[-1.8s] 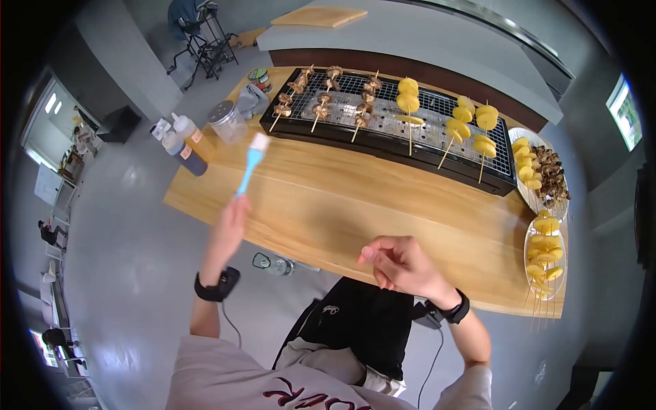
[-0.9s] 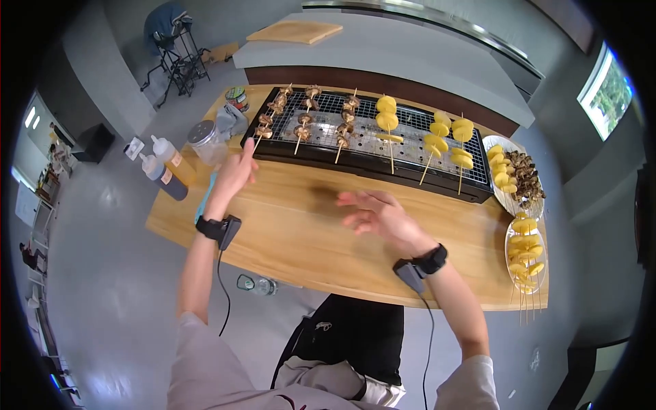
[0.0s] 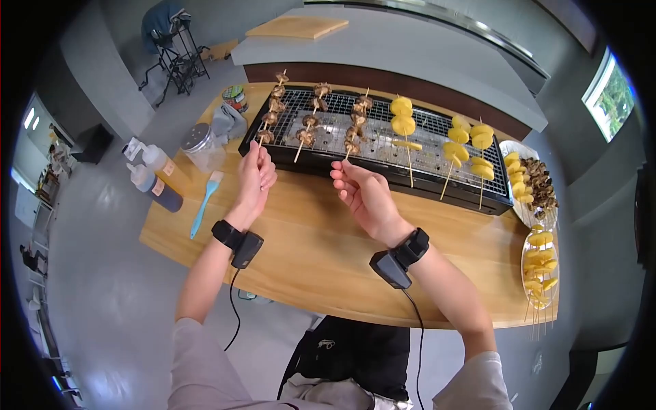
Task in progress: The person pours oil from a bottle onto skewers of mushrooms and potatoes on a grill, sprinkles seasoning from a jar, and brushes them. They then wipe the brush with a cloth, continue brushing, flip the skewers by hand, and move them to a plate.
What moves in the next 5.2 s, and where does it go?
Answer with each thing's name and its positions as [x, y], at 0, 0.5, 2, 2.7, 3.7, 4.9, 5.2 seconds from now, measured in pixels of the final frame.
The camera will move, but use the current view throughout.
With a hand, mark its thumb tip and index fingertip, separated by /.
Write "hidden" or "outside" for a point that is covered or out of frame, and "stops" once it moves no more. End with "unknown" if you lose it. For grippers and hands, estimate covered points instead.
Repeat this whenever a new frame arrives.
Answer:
mushroom skewer: [312, 117] [312, 117] [312, 117] [312, 117] [312, 117] [330, 114] [327, 120]
mushroom skewer: [358, 123] [358, 121] [358, 126] [372, 127] [365, 126] stops
potato slice skewer: [405, 130] [405, 130] [405, 130] [405, 130] [405, 130] [413, 133] [422, 139]
left hand: [254, 142]/[261, 163] [260, 146]/[258, 173] [261, 144]/[265, 163] [261, 144]/[261, 164] [287, 154]/[296, 181] [315, 161]/[319, 175] [306, 157]/[310, 174]
right hand: [350, 162]/[335, 166] [346, 166]/[336, 178] [356, 167]/[350, 183] [357, 165]/[353, 184] [384, 198]/[372, 208] [404, 186]/[392, 178] [405, 184]/[390, 182]

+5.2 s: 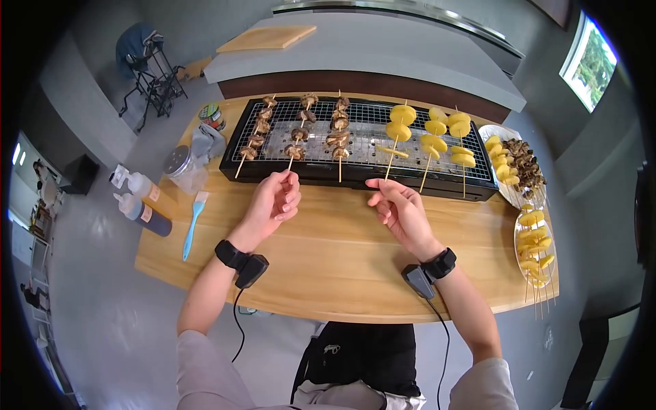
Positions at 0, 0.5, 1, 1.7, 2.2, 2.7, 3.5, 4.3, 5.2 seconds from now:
mushroom skewer: [301, 129] [305, 129] [305, 130] [302, 127] [305, 126] [293, 129] [285, 131] stops
left hand: [285, 168]/[290, 184] [288, 166]/[303, 176] [289, 174]/[303, 169] [289, 176]/[301, 170] [287, 175]/[298, 169] [280, 165]/[299, 170] [420, 190]/[423, 211] [422, 174]/[436, 189] [444, 183]/[448, 191]
right hand: [385, 183]/[370, 183] [389, 183]/[371, 178] [385, 185]/[372, 175] [392, 183]/[379, 181] [393, 184]/[378, 178] [416, 173]/[393, 185] [478, 185]/[462, 186] [482, 182]/[470, 178] [473, 183]/[464, 178]

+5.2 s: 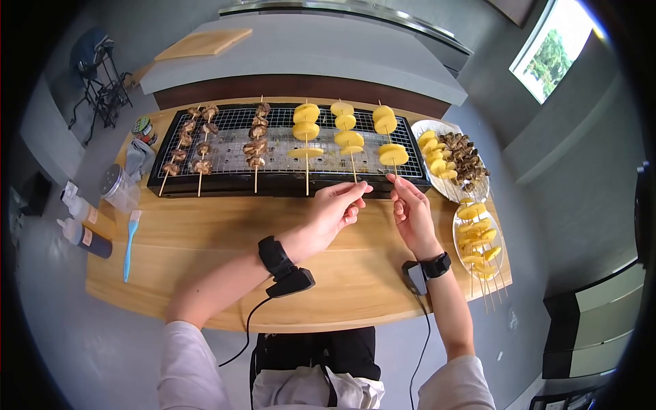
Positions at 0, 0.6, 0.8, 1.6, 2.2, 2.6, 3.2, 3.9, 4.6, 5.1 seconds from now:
potato slice skewer: [348, 135] [358, 135] [352, 136] [352, 140] [347, 139] [348, 138] [368, 143] [352, 133] [376, 143] [376, 143]
left hand: [364, 184]/[371, 192] [363, 183]/[377, 194] [362, 185]/[375, 196] [364, 195]/[371, 203] [350, 188]/[363, 196] [348, 184]/[366, 190] [353, 185]/[365, 199] [349, 172]/[360, 188] [344, 210]/[344, 233] [256, 181]/[272, 198]
right hand: [399, 181]/[389, 177] [404, 182]/[389, 178] [402, 183]/[388, 180] [403, 182]/[390, 179] [402, 183]/[385, 181] [402, 183]/[388, 178] [405, 182]/[391, 179] [402, 181]/[386, 185] [384, 199]/[374, 227] [327, 193]/[303, 205]

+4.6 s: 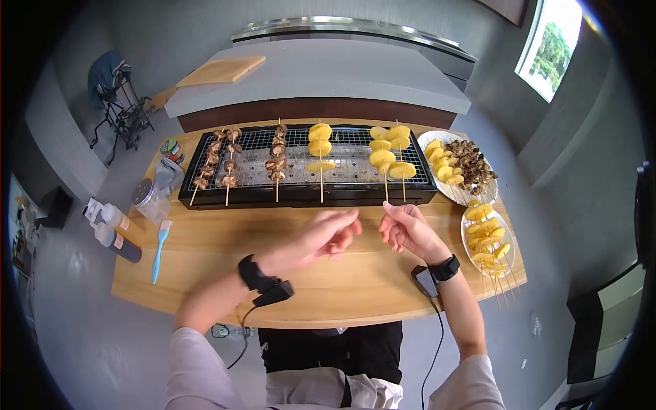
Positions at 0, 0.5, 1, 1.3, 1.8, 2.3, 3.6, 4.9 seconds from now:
mushroom skewer: [231, 162] [231, 162] [231, 162] [231, 162] [231, 162] [231, 162] [231, 162] [243, 157]
left hand: [354, 212]/[355, 234] [277, 192]/[291, 207] [275, 199]/[288, 197] [278, 201]/[290, 201] [271, 196]/[285, 199] [274, 199]/[289, 201] [241, 214]/[245, 233] [191, 195]/[194, 206]
right hand: [390, 202]/[383, 228] [338, 198]/[318, 211] [329, 194]/[317, 192] [326, 193]/[316, 194] [330, 193]/[313, 194] [325, 195]/[309, 196] [302, 219]/[292, 239] [232, 193]/[226, 194]

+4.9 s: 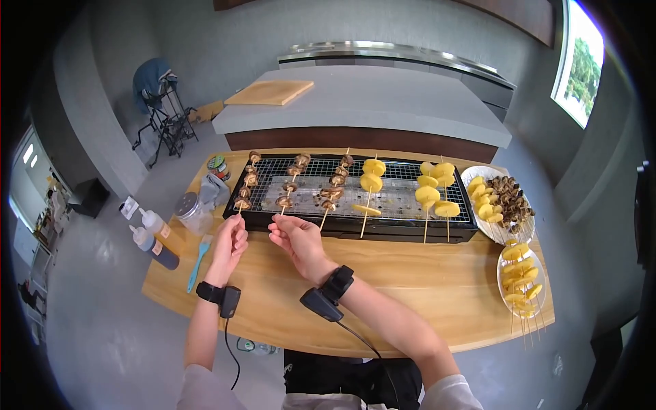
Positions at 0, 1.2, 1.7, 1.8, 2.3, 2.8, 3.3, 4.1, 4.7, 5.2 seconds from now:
mushroom skewer: [337, 184] [338, 182] [330, 184] [324, 186] [315, 186] [322, 184] [330, 185] stops
left hand: [237, 215]/[239, 226] [272, 241]/[279, 254] [285, 223]/[303, 240] [300, 225]/[315, 242] [314, 219]/[326, 234] [313, 222]/[313, 242] [316, 222]/[322, 240] [320, 224]/[325, 241] [316, 220]/[326, 241] [372, 231]/[385, 257]
right hand: [279, 219]/[273, 218] [322, 220]/[309, 220] [315, 222]/[307, 224] [315, 223]/[308, 227] [367, 227]/[354, 233] [371, 225]/[364, 223] [375, 225]/[365, 223] [373, 225]/[361, 226] [466, 212]/[463, 236] [446, 228]/[435, 238]

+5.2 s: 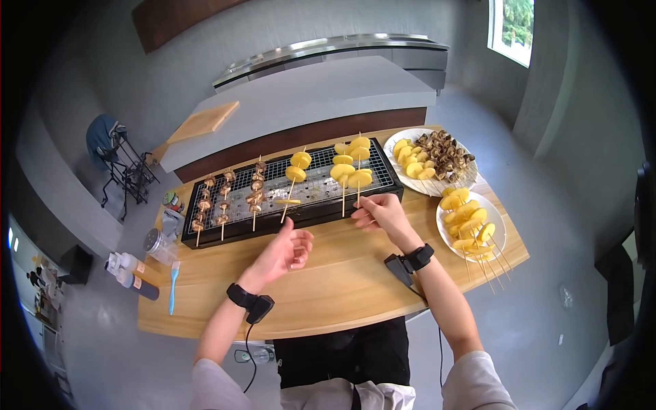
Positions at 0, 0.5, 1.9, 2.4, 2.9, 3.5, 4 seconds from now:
potato slice skewer: [342, 169] [339, 167] [324, 164] stops
left hand: [288, 218]/[311, 238] [340, 196]/[346, 210] [324, 195]/[334, 207] [332, 199]/[339, 211] [339, 199]/[343, 213] [276, 212]/[293, 227] [289, 219]/[295, 229]
right hand: [362, 196]/[358, 209] [364, 194]/[357, 197] [368, 190]/[359, 191] [372, 189]/[364, 191] [371, 191]/[362, 195] [361, 189]/[350, 217] [360, 192]/[341, 203]

